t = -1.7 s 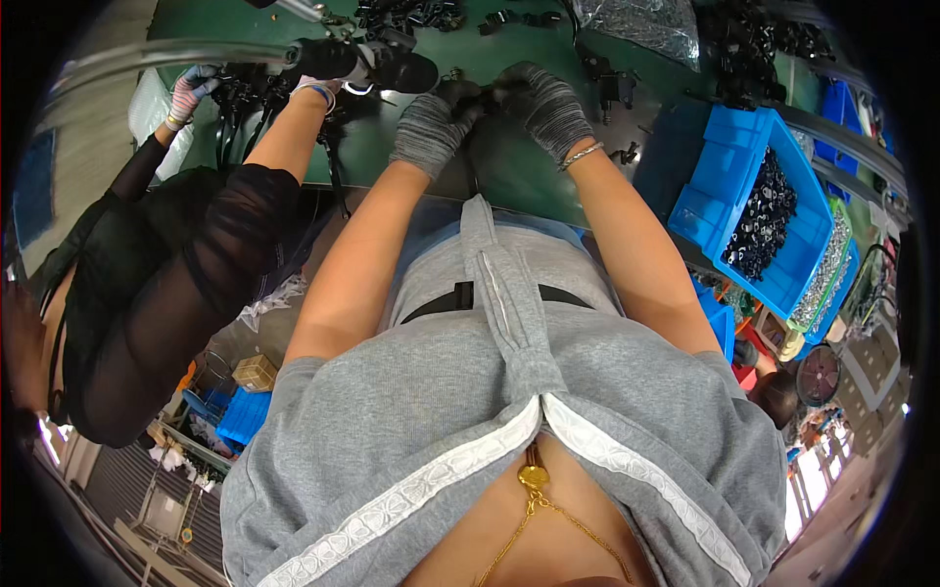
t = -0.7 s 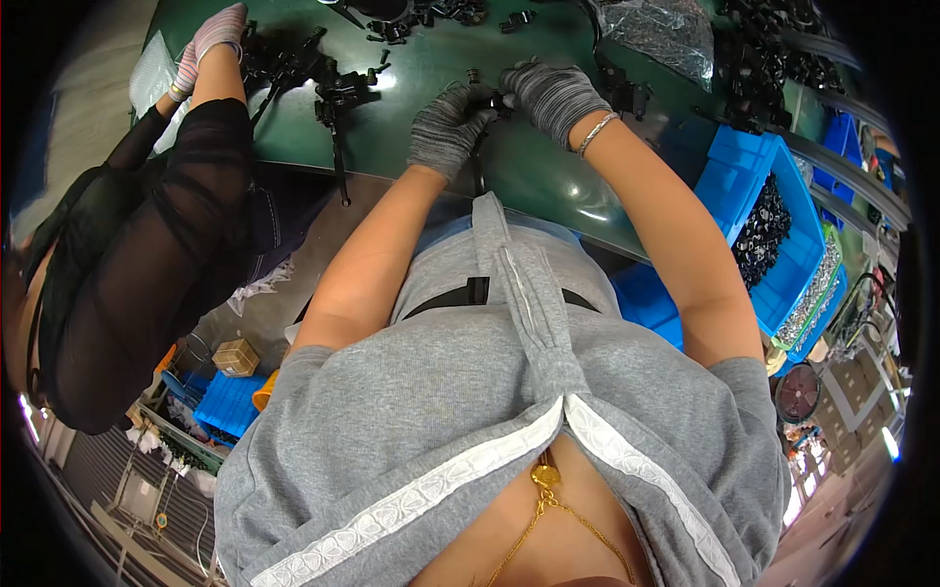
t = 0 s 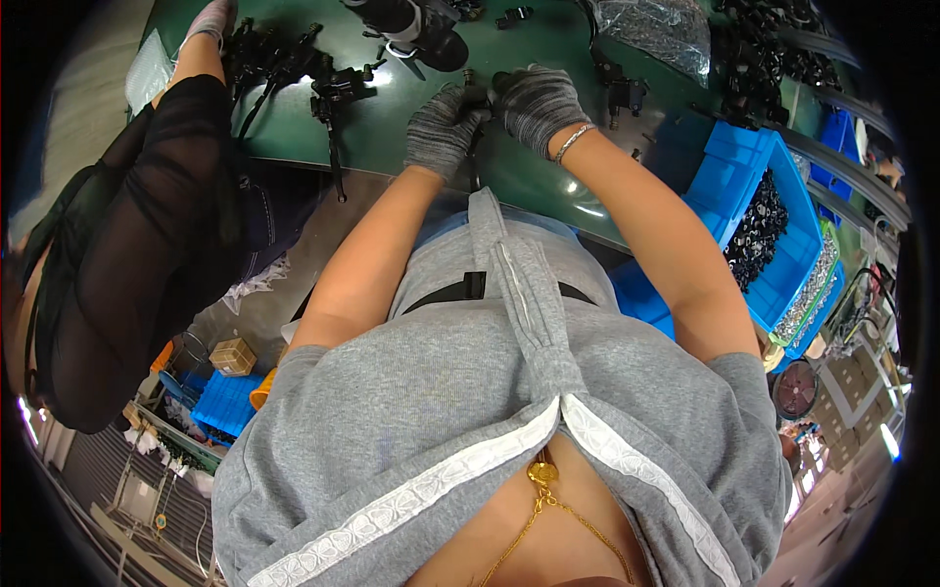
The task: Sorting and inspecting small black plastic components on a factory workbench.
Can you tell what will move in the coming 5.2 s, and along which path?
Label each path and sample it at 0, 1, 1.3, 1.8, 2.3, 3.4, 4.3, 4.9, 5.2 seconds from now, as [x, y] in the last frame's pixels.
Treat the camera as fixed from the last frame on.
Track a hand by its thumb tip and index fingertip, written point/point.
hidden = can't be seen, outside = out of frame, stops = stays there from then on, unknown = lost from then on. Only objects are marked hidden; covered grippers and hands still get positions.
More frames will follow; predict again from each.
black brake lever assembly: [474, 109] [478, 108] [479, 109] [479, 112] [469, 106] [471, 102] [476, 105] [434, 112] [437, 113]
hanging pneumatic screwdriver: [416, 29] [416, 29] [416, 29] [416, 29] [416, 29] [416, 29] [416, 29] outside [461, 7]
left hand: [484, 115]/[482, 96] [478, 116]/[473, 98] [480, 115]/[474, 97] [479, 114]/[469, 90] [487, 113]/[471, 82] [483, 114]/[466, 78] [486, 120]/[473, 85] [440, 122]/[428, 104] [442, 121]/[429, 106]
right hand: [501, 102]/[508, 99] [574, 94]/[580, 100] [641, 142]/[652, 134] [594, 117]/[591, 107] [488, 108]/[474, 93] [483, 99]/[485, 90] [470, 62]/[491, 46] [391, 45]/outside [403, 76]/[424, 50]

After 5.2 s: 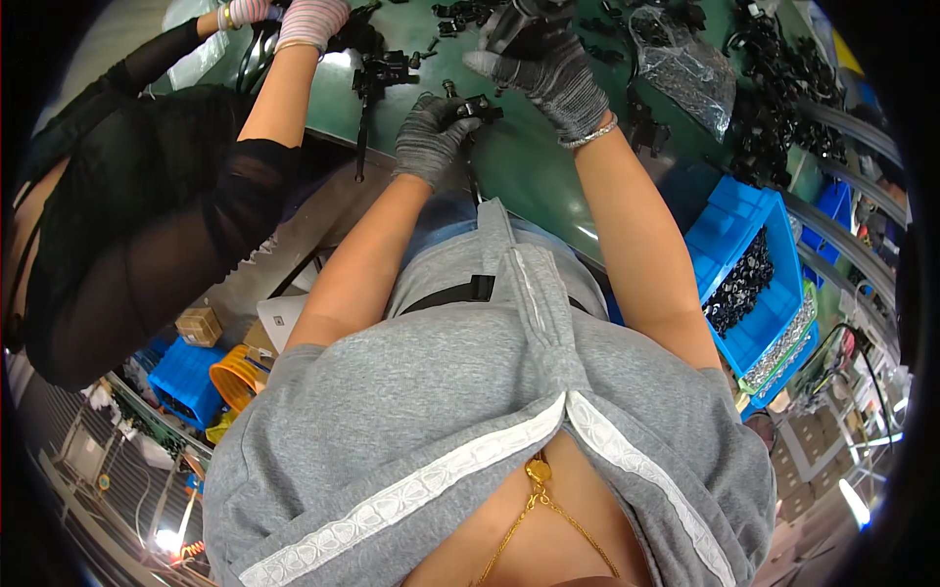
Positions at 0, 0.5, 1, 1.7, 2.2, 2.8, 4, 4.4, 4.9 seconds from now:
black brake lever assembly: [470, 114] [471, 114] [469, 118] [473, 120] [475, 118] [476, 122] [473, 124] [479, 123] [447, 87]
hanging pneumatic screwdriver: [529, 21] [531, 11] [530, 19] [544, 16] [542, 3] outside [536, 9] outside [570, 69]
left hand: [473, 124]/[464, 107] [476, 123]/[464, 104] [479, 122]/[466, 101] [485, 123]/[472, 101] [487, 121]/[473, 100] [488, 128]/[473, 109] [490, 128]/[476, 112] [492, 128]/[480, 110] [453, 83]/[452, 58]
right hand: [468, 68]/[493, 50] [462, 72]/[479, 44] [461, 91]/[471, 59] [480, 90]/[485, 59] [467, 75]/[479, 49] [469, 66]/[489, 32] [447, 84]/[461, 62] [435, 78]/[459, 52] [546, 116]/[548, 83]

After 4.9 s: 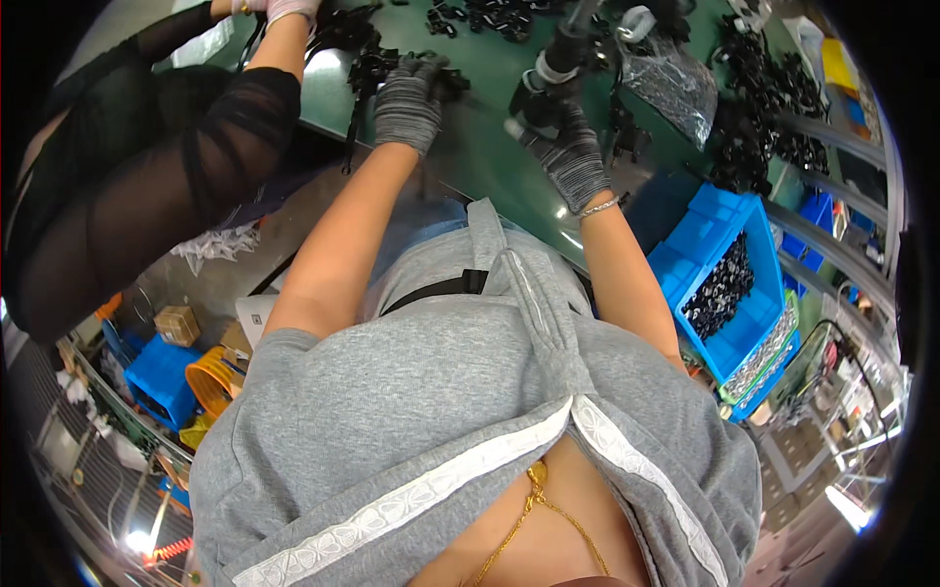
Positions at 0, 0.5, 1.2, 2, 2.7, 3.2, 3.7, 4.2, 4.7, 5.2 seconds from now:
black brake lever assembly: [627, 132] [627, 128] [550, 165] [489, 134] [508, 125] [513, 129] [513, 129] [511, 122] stops
hanging pneumatic screwdriver: [554, 73] [493, 20] stops
left hand: [441, 85]/[442, 60] [464, 162]/[476, 143] [527, 189]/[544, 147] [473, 149]/[459, 124] [508, 139]/[509, 111] [503, 138]/[509, 113] [506, 138]/[505, 114] [511, 138]/[511, 118] [512, 134]/[512, 119] [506, 128]/[502, 110]
right hand: [528, 115]/[532, 86] [617, 127]/[629, 120] [576, 137]/[559, 133] [544, 117]/[538, 114] [511, 126]/[511, 121] [627, 159]/[639, 160] [540, 138]/[546, 133] [532, 127]/[535, 116] [533, 129]/[536, 122] [518, 128]/[527, 120]

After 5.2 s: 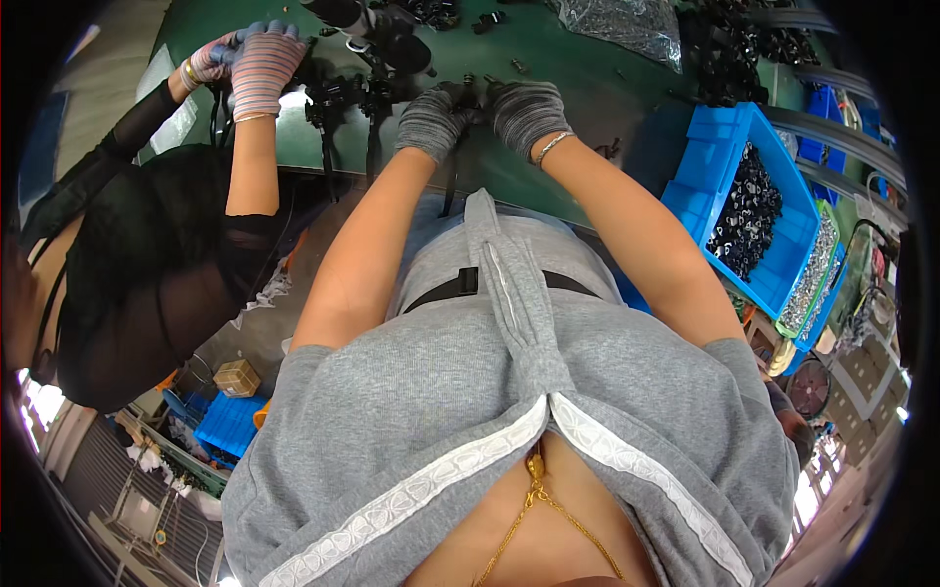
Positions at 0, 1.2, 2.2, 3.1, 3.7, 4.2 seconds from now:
black brake lever assembly: [468, 107] [474, 115] [472, 105] [472, 107] [464, 114] [445, 113]
left hand: [477, 112]/[468, 96] [479, 122]/[473, 100] [480, 115]/[473, 95] [483, 113]/[476, 104] [478, 126]/[468, 106] [450, 121]/[436, 100]
right hand: [486, 108]/[495, 97] [618, 84]/[624, 76] [483, 104]/[482, 96] [478, 100]/[483, 88] [455, 79]/[470, 55] [326, 14]/outside

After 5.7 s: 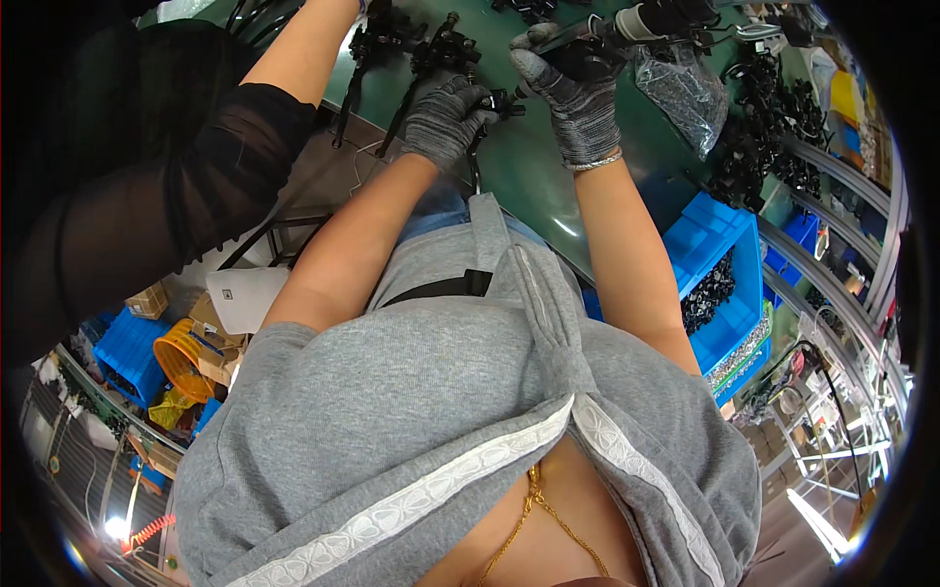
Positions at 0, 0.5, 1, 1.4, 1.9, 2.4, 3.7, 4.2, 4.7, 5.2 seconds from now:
black brake lever assembly: [496, 107] [494, 109] [493, 114] [493, 113] [493, 115] [493, 115] [488, 113] [494, 102] [460, 84] [413, 44]
hanging pneumatic screwdriver: [624, 29] [615, 29] [604, 28] [609, 15] [592, 19] [599, 28] [576, 28] [640, 67] hidden hidden
left hand: [488, 118]/[484, 92] [485, 118]/[484, 92] [483, 119]/[484, 95] [492, 122]/[486, 94] [486, 121]/[483, 93] [493, 123]/[480, 91] [483, 124]/[482, 97] [490, 118]/[504, 93] [474, 90]/[493, 70] [426, 118]/[420, 67]
right hand: [514, 60]/[531, 36] [509, 59]/[527, 39] [504, 66]/[521, 42] [496, 59]/[520, 27] [486, 67]/[514, 34] [496, 71]/[506, 37] [480, 74]/[493, 39] [578, 73]/[578, 56] [479, 118]/[477, 91] [602, 176]/[616, 169]

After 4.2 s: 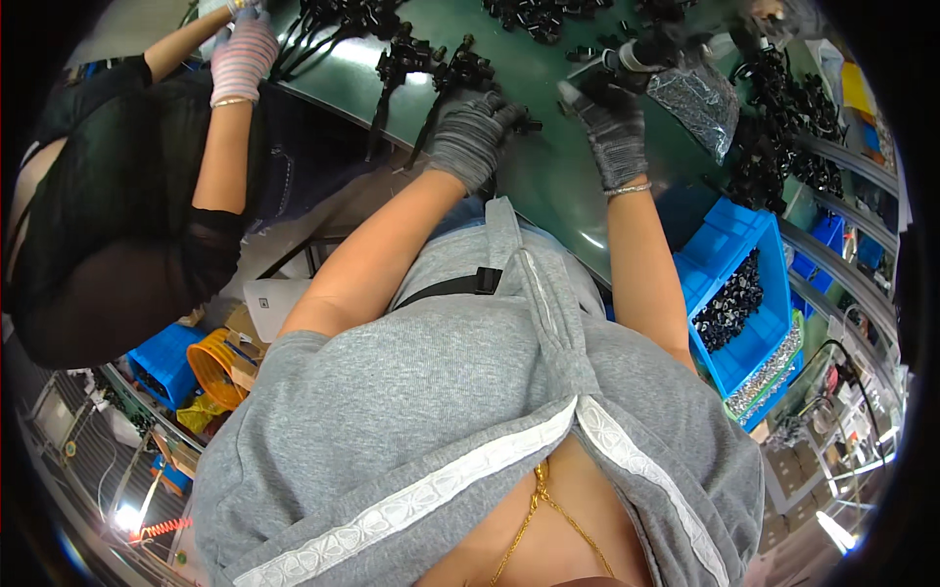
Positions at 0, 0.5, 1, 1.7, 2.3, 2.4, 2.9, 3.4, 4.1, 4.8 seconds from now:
black brake lever assembly: [507, 119] [475, 105] [427, 70] [393, 73] [393, 73] [393, 73] [393, 73] [393, 73] hidden hidden
hanging pneumatic screwdriver: [624, 63] outside stops
bunch of black brake lever assemblies: hidden hidden hidden [682, 27] [672, 14] [677, 17] [628, 6] [656, 0] [567, 63] [522, 104]
left hand: [503, 132]/[513, 108] [486, 108]/[501, 88] [444, 136]/[433, 89] [563, 68]/[580, 36] [660, 31]/[653, 16] [671, 25]/[656, 15] [654, 12]/outside outside outside [455, 60]/[461, 70]
right hand: [577, 81]/[576, 65] [493, 134]/[489, 110] [620, 183]/[633, 177] [603, 198]/[611, 189] [622, 200]/[632, 194] [624, 201]/[635, 194] [629, 202]/[640, 196] [629, 201]/[638, 195] [581, 161]/[601, 142] [605, 99]/[613, 92]

